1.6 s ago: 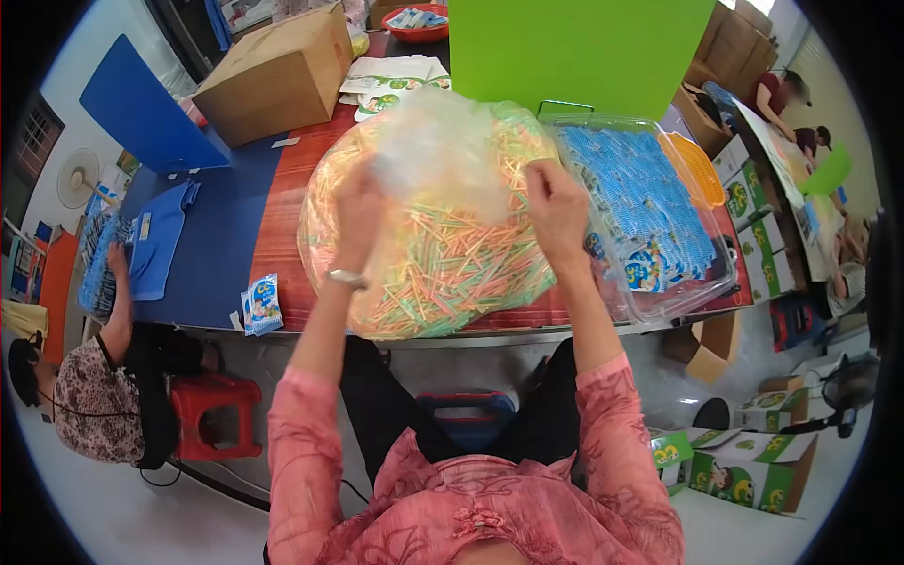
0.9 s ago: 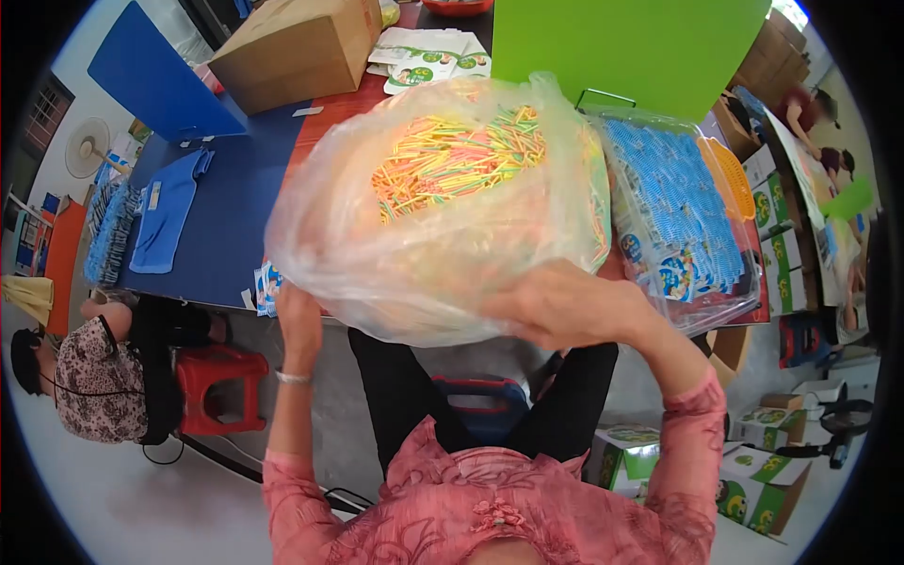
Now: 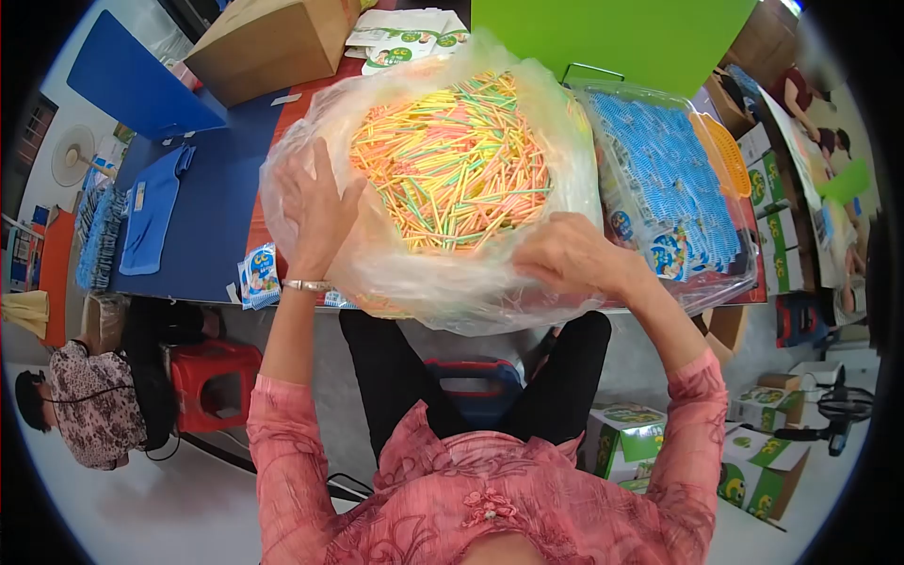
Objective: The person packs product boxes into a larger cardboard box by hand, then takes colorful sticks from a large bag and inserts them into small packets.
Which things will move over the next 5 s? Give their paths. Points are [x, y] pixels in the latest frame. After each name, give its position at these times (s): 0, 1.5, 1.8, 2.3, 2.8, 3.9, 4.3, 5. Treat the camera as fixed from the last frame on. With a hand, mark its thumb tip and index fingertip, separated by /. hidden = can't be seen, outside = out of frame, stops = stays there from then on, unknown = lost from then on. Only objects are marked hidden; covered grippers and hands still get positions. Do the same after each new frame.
small blue and white packet: [339, 299] [339, 299] [339, 299] [339, 299] [339, 299] [339, 274] [277, 304] [376, 248]
left hand: [360, 183]/[325, 140] [331, 135]/[300, 122] [289, 246]/[286, 229] [362, 267]/[330, 261] [399, 263]/[383, 254] [337, 263]/[322, 255] [267, 328]/[270, 325] [339, 263]/[345, 267]
right hand: [529, 274]/[538, 265] [553, 117]/[571, 101] [588, 237]/[637, 198] [554, 278]/[591, 243] [536, 259]/[553, 247] [492, 291]/[540, 233] [405, 280]/[396, 243] [436, 268]/[435, 248]

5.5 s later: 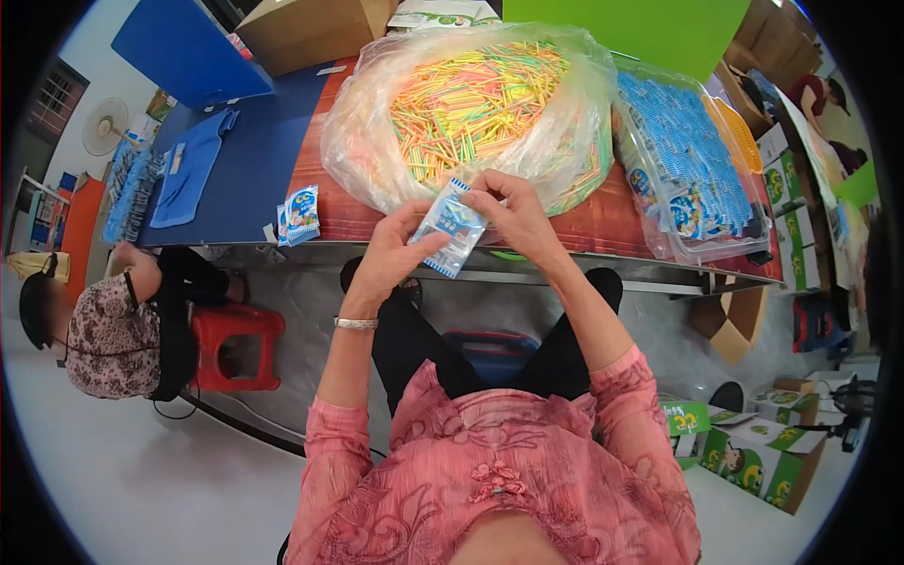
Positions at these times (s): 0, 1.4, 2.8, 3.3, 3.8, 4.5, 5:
small blue and white packet: [452, 227] [419, 247] [512, 230] [501, 164] [485, 148] [479, 200] [440, 157]
stack of blue and white packets: [298, 216] [312, 212] [395, 126] stops
left hand: [445, 230]/[446, 213] [314, 211]/[307, 211] [396, 123]/[390, 127] [389, 128]/[371, 120] [465, 157]/[474, 154] [479, 177]/[481, 181] [430, 140]/[431, 153]
right hand: [468, 198]/[472, 206] [432, 228]/[430, 230] [525, 212]/[522, 202] [527, 147]/[526, 148] [509, 146]/[513, 143] [485, 171]/[492, 175] [461, 102]/[466, 100]

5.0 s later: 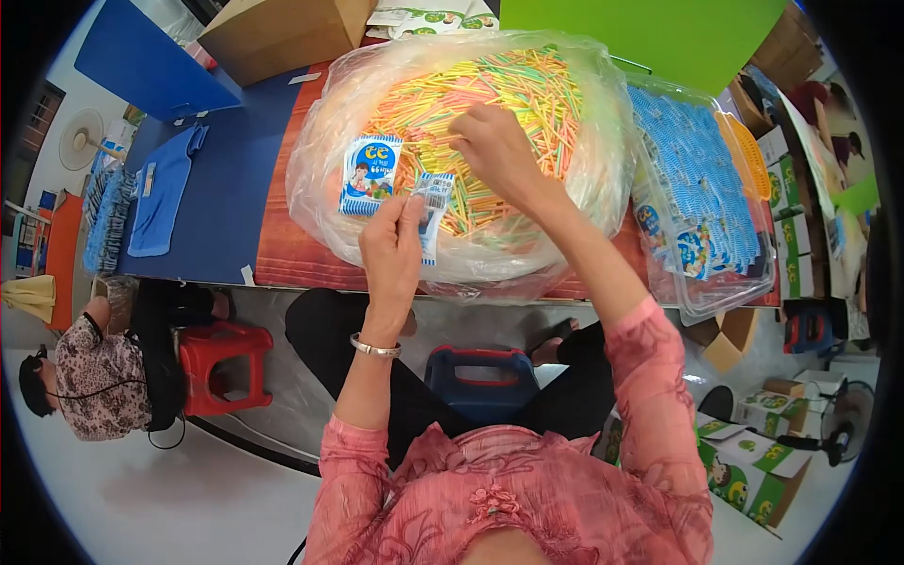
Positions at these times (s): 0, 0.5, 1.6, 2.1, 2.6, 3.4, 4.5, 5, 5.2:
small blue and white packet: [429, 216] [449, 246] [449, 227] [456, 245] [456, 242] [469, 212] [446, 233] stops
small bunch of pink sticks: hidden hidden [480, 152] [482, 190] [475, 186] [474, 230] [445, 245] stops
few orange sticks: hidden hidden hidden hidden hidden hidden hidden [457, 155] [457, 173]
left hand: [418, 200]/[419, 213] [437, 236]/[432, 239] [438, 214]/[438, 198] [443, 226]/[449, 214] [440, 225]/[453, 212] [450, 213]/[452, 195] [422, 226]/[441, 221] stops
right hand: [455, 141]/[460, 138] [448, 134]/[449, 133] [466, 161]/[470, 165] [470, 194]/[482, 202] [461, 197]/[478, 206] [480, 197]/[473, 172] [462, 149]/[460, 148] [458, 173]/[451, 157] [462, 191]/[449, 157]

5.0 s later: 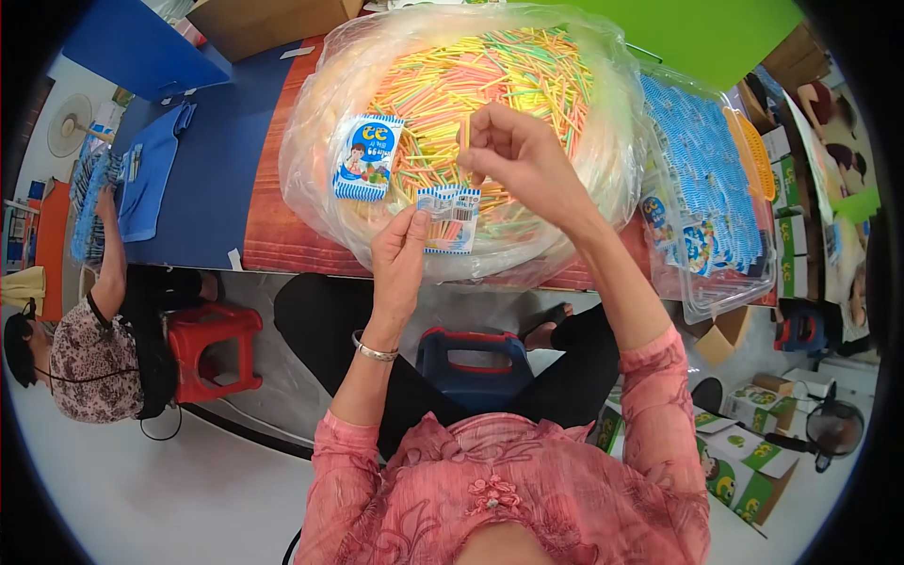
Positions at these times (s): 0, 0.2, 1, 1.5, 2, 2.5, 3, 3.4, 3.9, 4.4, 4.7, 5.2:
small blue and white packet: [448, 220] [452, 224] [446, 222] [454, 236] [482, 233] [613, 256] [652, 244] [623, 238] [624, 239] [622, 246] [628, 239] [644, 236]
few orange sticks: [465, 137] [465, 157] hidden hidden hidden hidden hidden hidden hidden hidden hidden hidden
left hand: [425, 211]/[445, 206] [428, 216]/[444, 208] [420, 214]/[444, 205] [441, 228]/[455, 220] [479, 230]/[492, 220] [473, 260]/[475, 240] [280, 297]/[268, 287] [298, 305]/[289, 291] [330, 319]/[331, 304] [345, 321]/[347, 303] [416, 342]/[416, 335] [481, 332]/[472, 325]
right hand: [465, 157]/[457, 139] [470, 177]/[457, 140] [458, 209]/[445, 184] [457, 220]/[463, 210] [490, 226]/[495, 224] [608, 256]/[619, 254] [666, 241]/[669, 228] [628, 227]/[634, 207] [621, 239]/[623, 230] [618, 244]/[623, 231] [619, 244]/[625, 229] [625, 234]/[622, 236]

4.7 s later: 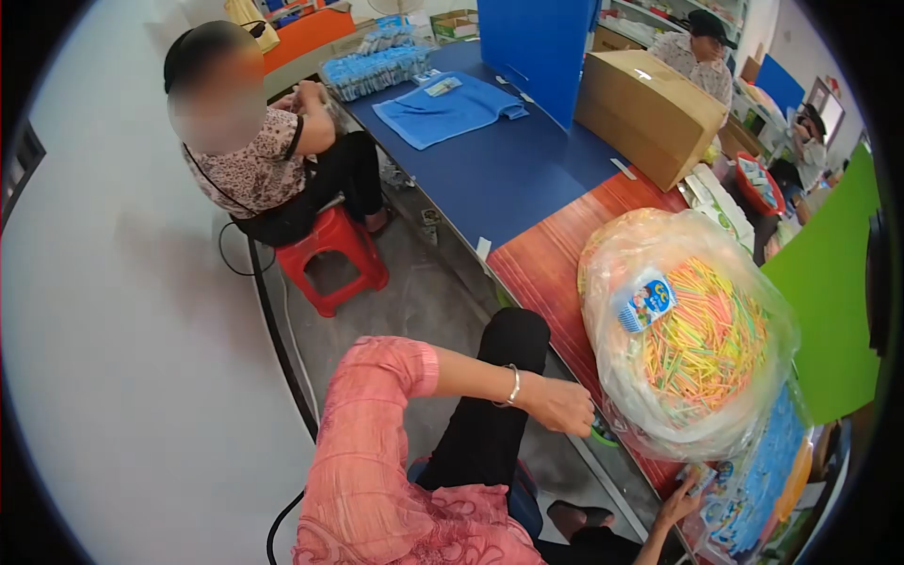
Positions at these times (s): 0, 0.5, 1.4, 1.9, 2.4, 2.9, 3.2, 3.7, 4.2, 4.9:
left hand: [567, 430]/[574, 427] [609, 459]/[609, 450] [590, 468]/[590, 461] [590, 468]/[590, 461] [592, 467]/[590, 458] [592, 465]/[592, 457] [594, 464]/[592, 456] [595, 463]/[593, 455] [547, 451]/[556, 444] [550, 453]/[558, 443]
right hand: [692, 476]/[700, 471] [701, 472]/[694, 474] [706, 462]/[713, 464] [708, 462]/[712, 460] [711, 462]/[708, 467] [709, 464]/[709, 467] [711, 463]/[717, 461] stops

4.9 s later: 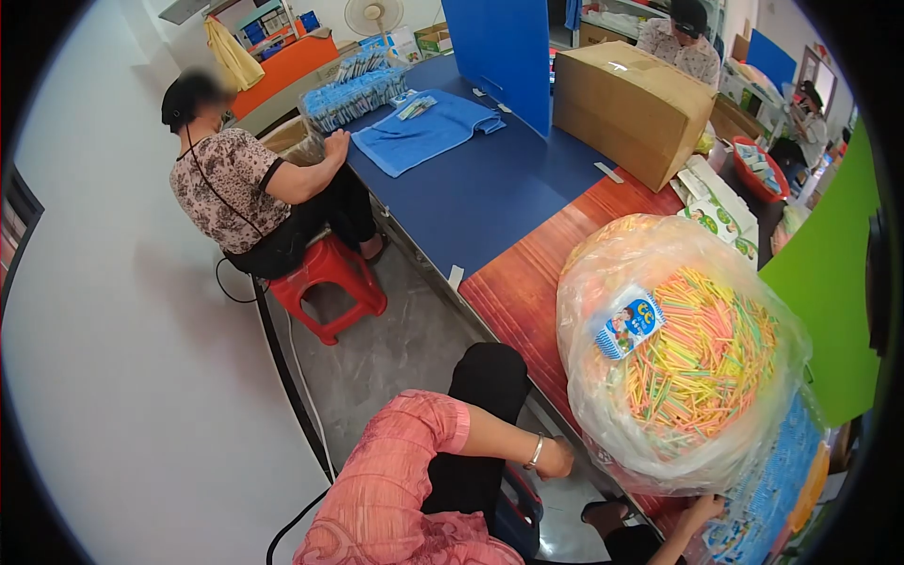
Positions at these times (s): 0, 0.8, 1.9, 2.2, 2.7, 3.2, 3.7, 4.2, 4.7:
stack of blue and white packets: [629, 325] [629, 325] [630, 322] [644, 325] [644, 325] [623, 319] [625, 320] [660, 331] [637, 343]
small blue and white packet: hidden hidden hidden [669, 350] [650, 370] hidden hidden hidden hidden
left hand: [539, 479]/[549, 469] [538, 478]/[548, 467] [627, 328]/[620, 317] [646, 357]/[644, 352] [620, 362]/[621, 332] [607, 337]/[606, 304] [605, 339]/[607, 304] [631, 351]/[639, 337] [631, 341]/[635, 316]
right hand: [710, 485]/[720, 477] [707, 485]/[714, 479] [646, 447]/[647, 444] [677, 397]/[686, 388] [666, 368]/[664, 376] [627, 314]/[648, 296] [624, 319]/[642, 305] [672, 339]/[673, 331] [680, 358]/[674, 346]

